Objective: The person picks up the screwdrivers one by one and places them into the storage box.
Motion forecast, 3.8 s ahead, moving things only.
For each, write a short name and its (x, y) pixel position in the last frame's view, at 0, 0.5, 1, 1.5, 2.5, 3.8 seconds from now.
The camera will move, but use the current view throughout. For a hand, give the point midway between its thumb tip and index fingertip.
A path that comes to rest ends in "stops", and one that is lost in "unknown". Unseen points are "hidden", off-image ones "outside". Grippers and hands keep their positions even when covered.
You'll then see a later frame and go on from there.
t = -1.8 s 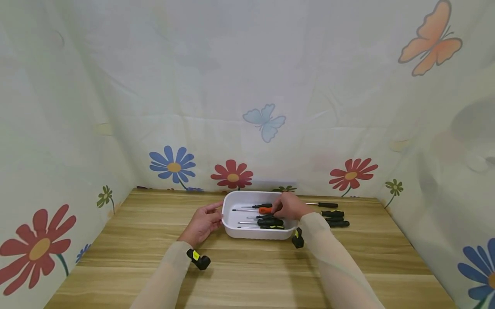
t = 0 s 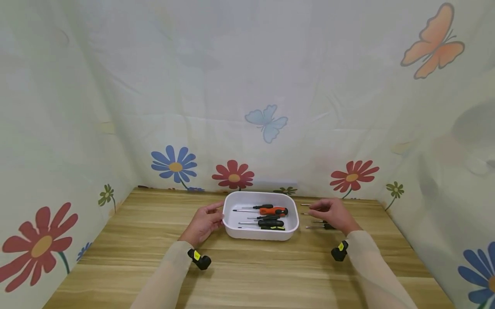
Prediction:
right hand: (303, 209) (317, 217) (327, 221) (332, 222) (330, 225) (330, 228)

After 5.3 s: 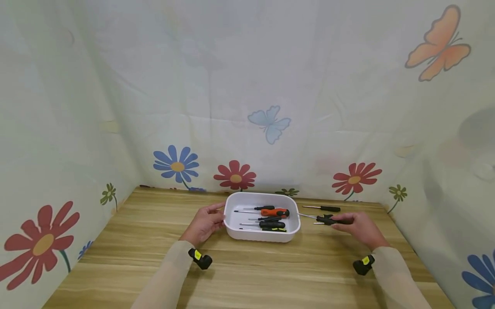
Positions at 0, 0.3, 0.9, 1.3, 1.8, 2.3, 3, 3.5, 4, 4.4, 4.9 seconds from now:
large black-handled screwdriver: (324, 220) (312, 216) (290, 213) (277, 216) (270, 221) (267, 224) stops
right hand: (324, 221) (315, 217) (294, 214) (283, 215) (276, 220) (273, 222) (272, 224) (272, 225) (273, 223) (277, 217) (289, 211)

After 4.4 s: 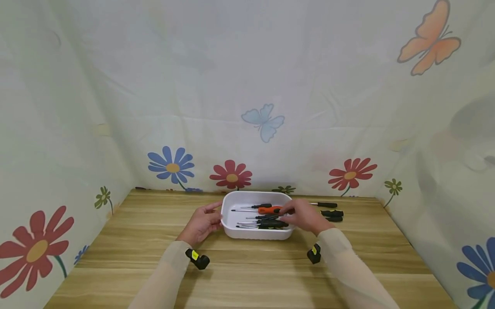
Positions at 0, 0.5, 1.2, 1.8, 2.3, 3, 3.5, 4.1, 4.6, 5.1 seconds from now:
right hand: (274, 215) (286, 209) (308, 206) (319, 211) (324, 212) (326, 215) (325, 219) stops

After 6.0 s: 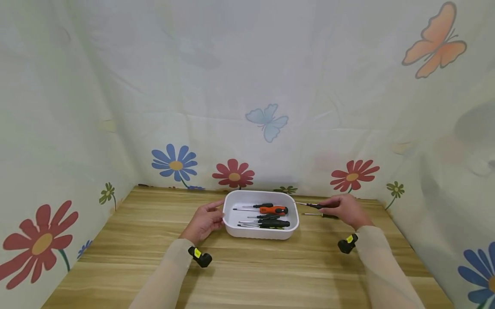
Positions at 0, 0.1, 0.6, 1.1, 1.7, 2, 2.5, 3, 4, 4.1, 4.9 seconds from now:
small dark green screwdriver: (312, 205) (310, 204) (292, 203) (277, 206) (271, 207) (269, 209) (268, 210) (267, 212) stops
right hand: (313, 206) (310, 205) (293, 203) (279, 206) (273, 207) (271, 208) stops

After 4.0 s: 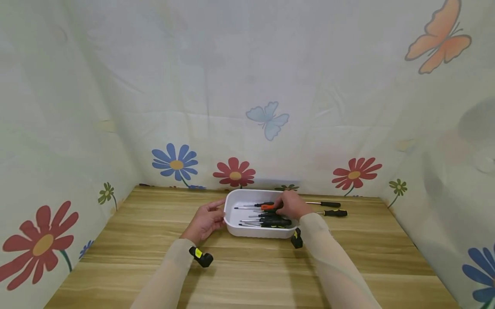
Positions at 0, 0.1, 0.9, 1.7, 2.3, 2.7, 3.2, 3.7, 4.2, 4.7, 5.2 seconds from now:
right hand: (270, 210) (270, 209) (271, 208) (284, 200) (303, 201) (314, 203) (324, 204) (326, 206) (326, 211) stops

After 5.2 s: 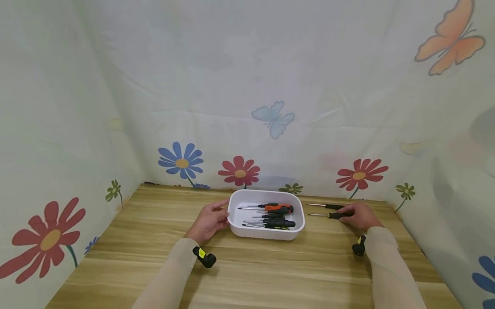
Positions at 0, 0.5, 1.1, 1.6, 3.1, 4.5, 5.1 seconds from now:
black and yellow screwdriver: (330, 215) (330, 215) (331, 215) (329, 210) (297, 203) (275, 214) (273, 215)
right hand: (332, 215) (332, 215) (332, 216) (330, 213) (300, 205) (274, 212) (273, 214)

